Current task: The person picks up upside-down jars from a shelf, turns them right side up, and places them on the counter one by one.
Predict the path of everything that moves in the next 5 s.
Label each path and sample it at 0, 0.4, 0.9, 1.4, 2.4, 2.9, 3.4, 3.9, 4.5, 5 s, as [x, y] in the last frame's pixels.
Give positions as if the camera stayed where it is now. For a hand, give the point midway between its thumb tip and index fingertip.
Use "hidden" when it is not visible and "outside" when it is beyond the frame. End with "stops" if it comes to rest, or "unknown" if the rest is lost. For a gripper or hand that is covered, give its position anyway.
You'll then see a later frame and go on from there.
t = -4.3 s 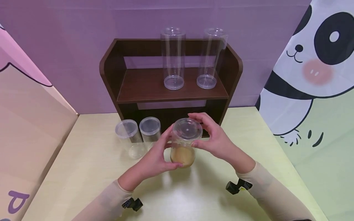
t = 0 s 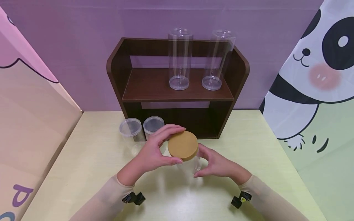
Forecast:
clear jar with tan lid: [185, 157] [188, 157] [187, 157] [187, 157] [186, 145] [179, 135] [178, 135] [176, 138] stops
left hand: [179, 145] [184, 147] [183, 146] [183, 147] [140, 129] [128, 127] [127, 127] [126, 127] [127, 128] [124, 125]
right hand: [185, 159] [184, 161] [183, 160] [183, 158] [182, 148] [176, 138] [175, 138] [173, 143] stops

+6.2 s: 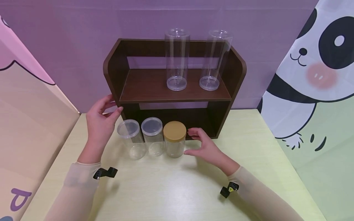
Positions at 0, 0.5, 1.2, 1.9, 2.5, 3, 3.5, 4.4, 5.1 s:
tall clear jar with translucent lid: [177, 60] [177, 60] [177, 60] [177, 61] [178, 61] [184, 71] [191, 91] [192, 127] [189, 140]
right hand: [181, 141] [189, 119] [178, 76] [174, 68] [175, 70] [180, 80] [185, 100] [188, 134] [185, 148]

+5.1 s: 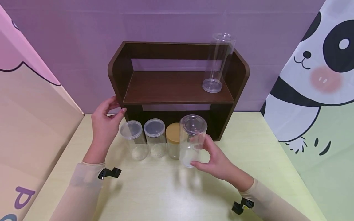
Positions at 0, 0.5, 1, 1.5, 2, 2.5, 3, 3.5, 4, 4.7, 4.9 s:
tall clear jar with translucent lid: [192, 141] [190, 145] [186, 148] [183, 152] [181, 153] [183, 151] [185, 151] [183, 150] [178, 149] stops
left hand: [120, 103] [116, 106] [158, 121] [179, 135] [181, 139] [171, 140] [158, 146] [154, 149] [149, 148] [150, 150] [152, 153]
right hand: [187, 149] [186, 152] [182, 155] [180, 156] [178, 158] [185, 156] [192, 151] [192, 149] [195, 148] [198, 142] [199, 141]

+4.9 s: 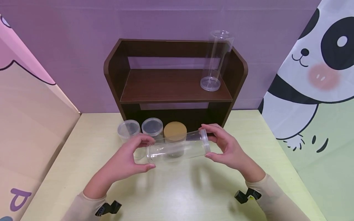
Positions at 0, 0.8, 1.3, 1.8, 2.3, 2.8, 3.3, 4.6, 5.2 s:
tall clear jar with translucent lid: [179, 147] [184, 149] [185, 155] [184, 156] [185, 154] [194, 148] [197, 138] stops
left hand: [150, 153] [165, 159] [174, 166] [178, 166] [177, 164] [170, 164] stops
right hand: [198, 139] [192, 138] [184, 141] [181, 143] [183, 142] [190, 136] [194, 126] stops

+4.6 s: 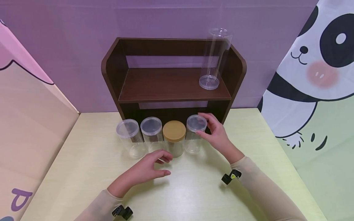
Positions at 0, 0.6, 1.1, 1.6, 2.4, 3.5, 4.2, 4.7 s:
left hand: [167, 164] [167, 164] [167, 165] [168, 165] [169, 165] [196, 98] [205, 71] [204, 73]
right hand: [192, 123] [192, 124] [200, 121] [220, 113] [220, 106] stops

